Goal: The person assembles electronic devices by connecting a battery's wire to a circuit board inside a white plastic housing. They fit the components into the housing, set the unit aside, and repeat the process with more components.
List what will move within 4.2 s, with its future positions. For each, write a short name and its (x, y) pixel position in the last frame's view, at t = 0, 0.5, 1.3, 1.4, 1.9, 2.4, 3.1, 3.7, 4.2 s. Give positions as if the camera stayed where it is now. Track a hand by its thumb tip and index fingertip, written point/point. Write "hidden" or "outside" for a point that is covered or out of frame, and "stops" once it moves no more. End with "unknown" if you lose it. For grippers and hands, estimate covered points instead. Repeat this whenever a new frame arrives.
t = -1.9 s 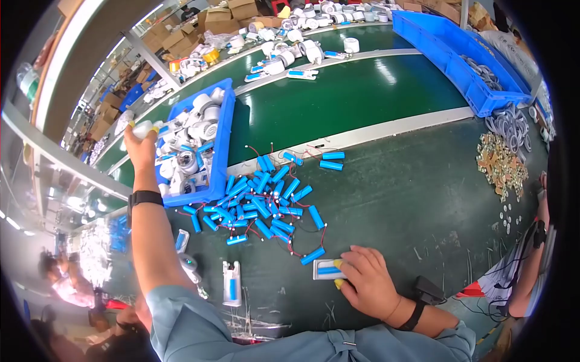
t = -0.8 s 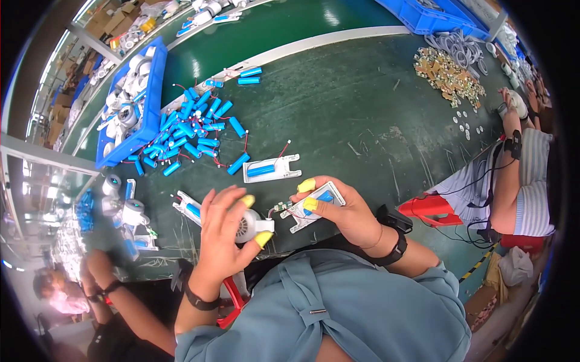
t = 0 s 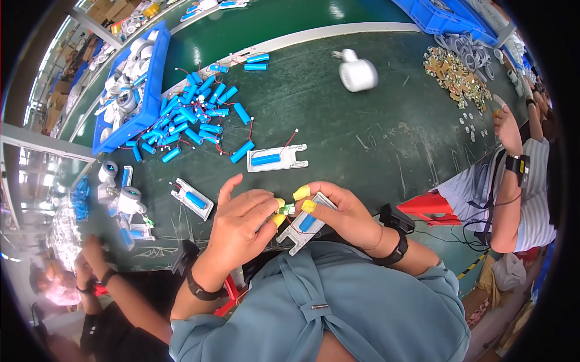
white fan head with wired circuit board: (246, 217) (243, 217) (244, 213) (244, 212) (260, 218) (257, 212) (286, 174) (275, 183) (273, 204)
white handle housing with blue battery: (307, 223) (309, 224) (309, 230) (308, 230) (318, 230) (313, 230) (280, 224) (269, 218) (269, 218)
left hand: (273, 219)/(277, 206) (238, 243)/(228, 196) (249, 235)/(229, 186) (250, 233)/(229, 185) (237, 193)/(268, 199) (237, 194)/(260, 193) (262, 220)/(259, 198) (241, 219)/(231, 204) (240, 223)/(230, 210)
right hand: (307, 209)/(298, 197) (309, 211)/(298, 199) (311, 215)/(300, 201) (310, 216)/(299, 201) (323, 201)/(307, 194) (315, 207)/(300, 199) (281, 205)/(263, 200) (299, 183)/(300, 164) (270, 192)/(273, 181)

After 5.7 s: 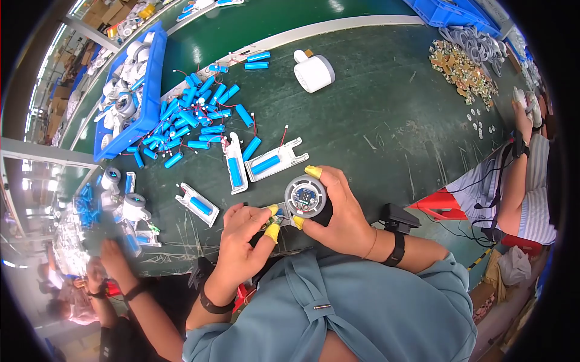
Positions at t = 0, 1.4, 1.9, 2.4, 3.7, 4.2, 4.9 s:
white fan head with wired circuit board: (305, 197) (304, 199) (304, 199) (302, 200) (302, 199) (269, 227) hidden
white handle housing with blue battery: (282, 214) (282, 214) (282, 214) (282, 214) (282, 214) (260, 239) hidden
left hand: (267, 235)/(272, 212) (269, 232)/(271, 214) (268, 232)/(270, 213) (268, 232)/(270, 213) (269, 231)/(270, 211) (234, 245)/(236, 228) (71, 159)/(69, 160)

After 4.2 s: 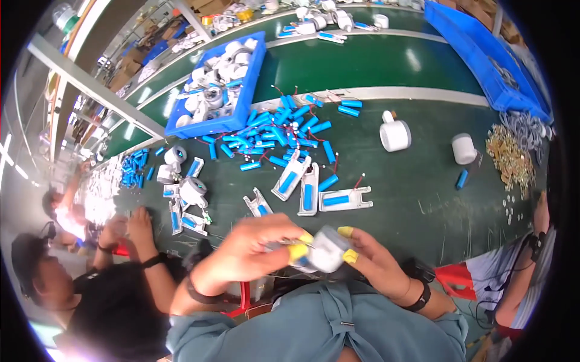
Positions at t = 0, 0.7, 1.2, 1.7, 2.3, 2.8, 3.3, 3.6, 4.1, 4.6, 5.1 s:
white fan head with wired circuit board: (395, 136) (395, 136) (395, 136) (372, 148) (407, 186) (407, 187) (399, 194) (397, 196) (395, 201) stops
white handle housing with blue battery: (344, 199) (344, 199) (344, 199) (344, 199) (355, 224) (340, 208) (348, 237) (355, 247) (362, 259) (329, 233) (331, 228)
left hand: (294, 255)/(304, 242) (135, 117)/(133, 118) (169, 109)/(168, 103) (310, 223)/(319, 209) (352, 221)/(365, 205) (377, 234)/(392, 222) (345, 227)/(357, 223) (347, 243)/(356, 235) (355, 247)/(364, 240) (355, 254)/(366, 243) (355, 248)/(366, 236)
right hand: (346, 258)/(341, 230) (348, 243)/(343, 231) (373, 191)/(376, 178) (377, 155)/(372, 151) (409, 244)/(408, 231) (410, 232)/(401, 228) (384, 241)/(376, 242) (377, 245)/(368, 246) (374, 252)/(367, 253) (374, 253)/(371, 248) (369, 254)/(372, 246)

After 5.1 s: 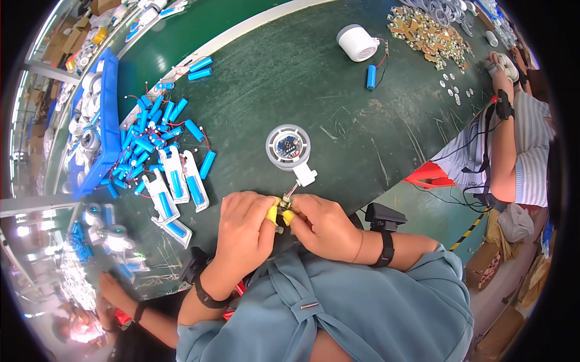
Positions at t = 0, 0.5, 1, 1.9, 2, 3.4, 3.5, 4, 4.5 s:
white fan head with wired circuit board: (288, 148) (287, 152) (287, 154) (293, 164) (296, 173) hidden hidden hidden hidden
white handle housing with blue battery: (225, 217) (224, 211) (223, 205) (236, 205) (249, 207) hidden hidden hidden hidden
white fan head with wired circuit board: (356, 43) (356, 43) (356, 43) (356, 43) (356, 43) (356, 43) (356, 43) (356, 43) (309, 72)
blue battery with wire: (372, 77) (372, 77) (372, 77) (372, 77) (372, 77) (372, 77) (372, 77) (343, 113) (310, 153)
blue battery with wire: (207, 165) (207, 165) (207, 165) (207, 165) (207, 165) (207, 165) (207, 165) (207, 165) (236, 190)
left hand: (270, 219)/(274, 202) (279, 216)/(277, 202) (280, 217)/(277, 202) (279, 226)/(276, 217) (286, 236)/(283, 227) (97, 261)/(95, 258) (98, 256)/(96, 253) (148, 221)/(143, 210) (233, 201)/(231, 180)
right hand: (292, 215)/(291, 206) (288, 221)/(290, 206) (288, 223)/(291, 210) (298, 189)/(292, 133) (312, 196)/(294, 138) (296, 203)/(282, 194) (322, 170)/(311, 158) (316, 77)/(324, 70) (313, 162)/(314, 142)

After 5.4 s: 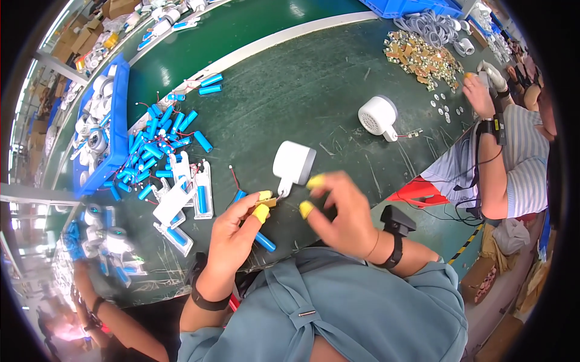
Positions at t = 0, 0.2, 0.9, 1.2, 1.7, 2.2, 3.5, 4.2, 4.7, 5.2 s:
white fan head with wired circuit board: (294, 163) (288, 174) (282, 193) (285, 192) (284, 192) (280, 193) (279, 194) (280, 196) (291, 153) (291, 153)
blue battery with wire: (264, 241) (258, 248) (256, 263) (255, 262) (255, 261) (255, 259) (256, 259) (256, 259) (254, 229) (253, 228)
left hand: (261, 211)/(267, 196) (254, 212)/(264, 203) (245, 238)/(247, 222) (245, 237)/(246, 221) (244, 235)/(247, 221) (244, 236)/(246, 220) (244, 236)/(245, 220) (243, 235)/(245, 221) (225, 238)/(226, 226) (132, 239)/(130, 231)
right hand: (306, 216)/(310, 185) (297, 203)/(301, 157) (286, 213)/(287, 167) (286, 216)/(286, 170) (285, 215)/(287, 169) (284, 215)/(283, 170) (286, 217)/(286, 170) (285, 218)/(286, 173) (290, 227)/(263, 213) (280, 227)/(262, 219)

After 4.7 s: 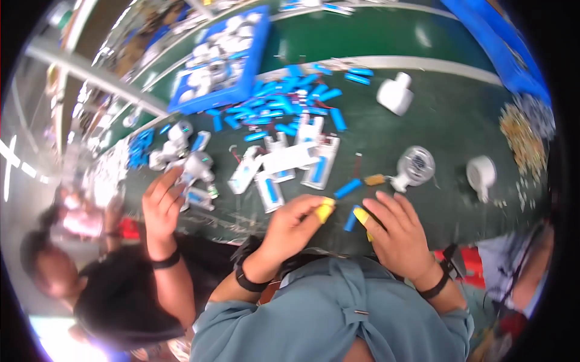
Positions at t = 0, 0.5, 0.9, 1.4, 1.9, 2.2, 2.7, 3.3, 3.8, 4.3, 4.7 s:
blue battery with wire: (352, 219) (350, 218) (351, 219) (352, 219) (353, 217) (355, 215) (364, 223) (352, 217) (370, 203) (339, 226) (327, 226)
white handle housing shell: hidden hidden hidden hidden hidden hidden hidden hidden (252, 170) (328, 228) (325, 228)
left hand: (319, 214)/(327, 204) (217, 173)/(218, 164) (166, 192)/(157, 189) (177, 196)/(169, 195) (176, 193)/(173, 191) (151, 174)/(146, 173) (141, 204)/(140, 206) (141, 187)/(140, 187) (236, 191)/(227, 169) (316, 241)/(320, 204) (319, 242)/(319, 203)
right hand: (379, 232)/(369, 209) (369, 228)/(360, 213) (367, 229)/(361, 213) (370, 228)/(363, 214) (371, 223)/(365, 210) (373, 225)/(366, 211) (378, 237)/(374, 223) (365, 232)/(359, 216) (377, 217)/(377, 200) (352, 240)/(352, 227) (344, 238)/(339, 227)

